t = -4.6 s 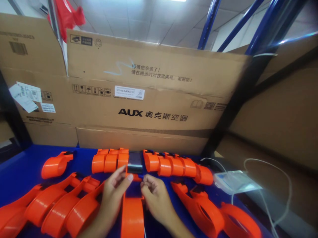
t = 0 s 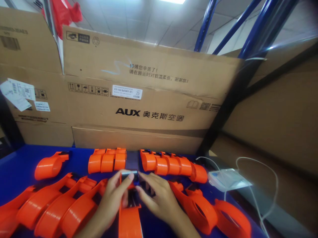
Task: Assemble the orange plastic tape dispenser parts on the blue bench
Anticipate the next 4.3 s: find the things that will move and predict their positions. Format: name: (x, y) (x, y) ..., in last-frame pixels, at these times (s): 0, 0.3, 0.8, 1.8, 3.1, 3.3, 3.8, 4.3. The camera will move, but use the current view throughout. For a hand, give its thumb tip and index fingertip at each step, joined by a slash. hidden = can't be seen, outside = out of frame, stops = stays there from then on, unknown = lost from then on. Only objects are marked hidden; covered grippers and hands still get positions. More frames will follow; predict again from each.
orange tape dispenser body: (129, 216) (126, 218) (128, 217) (130, 218) (118, 208) (116, 207) (130, 212) (135, 214)
black plastic blade cover: (129, 175) (131, 178) (129, 176) (131, 179) (135, 181) hidden hidden hidden
metal cutter blade: hidden hidden hidden hidden hidden (124, 162) (134, 168) (136, 170)
right hand: (140, 187)/(137, 172) (149, 180)/(142, 175) (155, 179)/(158, 185) (151, 175)/(150, 177) (134, 181)/(134, 181) (133, 182)/(132, 184) (141, 171)/(138, 169) (142, 171)/(142, 172)

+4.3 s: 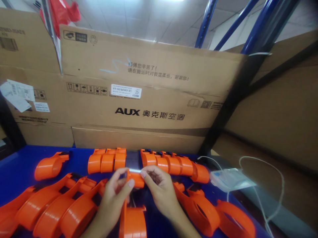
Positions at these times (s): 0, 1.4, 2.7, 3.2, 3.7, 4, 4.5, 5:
orange tape dispenser body: (133, 217) (111, 210) (88, 161) (80, 161) stops
orange tape dispenser body: (50, 167) (50, 167) (50, 167) (50, 167) (49, 164) (48, 162) (95, 185) (146, 218)
metal cutter blade: (135, 171) (138, 189) hidden hidden hidden hidden hidden hidden
black plastic blade cover: (65, 153) (65, 153) hidden hidden hidden hidden (128, 145) (143, 161)
left hand: (133, 178)/(130, 169) (114, 164)/(119, 169) (90, 175)/(94, 148) (82, 165)/(88, 148) unknown
right hand: (142, 171)/(142, 173) (148, 187)/(144, 188) (157, 196)/(143, 166) (162, 189)/(147, 171) (167, 183)/(153, 173) (166, 182)/(152, 174) (153, 181)/(148, 165) (147, 172)/(144, 162)

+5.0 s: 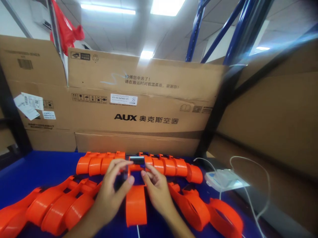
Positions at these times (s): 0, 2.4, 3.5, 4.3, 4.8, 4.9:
orange tape dispenser body: (136, 200) (123, 202) (132, 204) (130, 206) (128, 206) (128, 206)
black plastic blade cover: (137, 160) (123, 163) (133, 170) (131, 171) (129, 171) (129, 171)
left hand: (132, 177)/(132, 164) (123, 164)/(121, 177) (136, 174)/(136, 174) (134, 171)/(136, 177) (133, 171)/(134, 169) (134, 171)/(134, 170)
right hand: (142, 171)/(140, 163) (145, 192)/(142, 192) (141, 181)/(141, 164) (142, 182)/(139, 168) (142, 183)/(136, 167) (142, 184)/(136, 167)

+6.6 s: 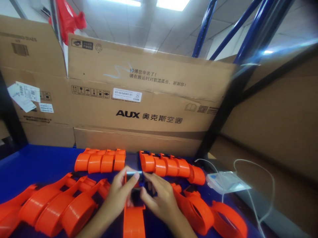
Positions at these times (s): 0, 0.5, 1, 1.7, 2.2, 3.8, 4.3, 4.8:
orange tape dispenser body: (134, 217) (134, 218) (129, 213) (129, 216) (129, 217) hidden hidden (122, 205)
black plastic blade cover: (134, 175) (134, 176) (129, 171) (132, 172) (137, 176) (146, 182) hidden hidden
small blue plastic piece: hidden (143, 185) (159, 169) hidden hidden hidden hidden hidden
left hand: (138, 173)/(138, 176) (138, 173)/(139, 177) (133, 168)/(134, 171) (133, 168)/(134, 175) (132, 167)/(133, 172) unknown
right hand: (145, 185)/(141, 173) (145, 185)/(141, 175) (159, 168)/(155, 171) (154, 180)/(150, 177) (143, 181)/(139, 170) (142, 181)/(142, 180) (141, 183)/(140, 181) (146, 173)/(144, 169)

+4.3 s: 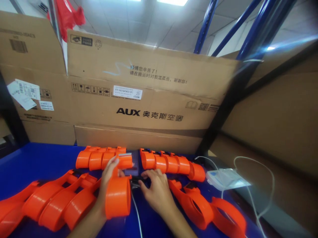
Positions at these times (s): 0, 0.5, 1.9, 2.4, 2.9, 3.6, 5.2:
orange tape dispenser body: hidden (123, 200) (118, 204) (111, 193) (124, 189) (142, 181) (66, 162)
metal cutter blade: hidden (134, 160) (155, 163) hidden hidden hidden hidden
right hand: (142, 180)/(141, 178) (146, 169)/(145, 166) (157, 164)/(156, 165) (141, 180)/(138, 181) (142, 181)/(140, 169) (147, 187)/(148, 163) (154, 172)/(145, 172)

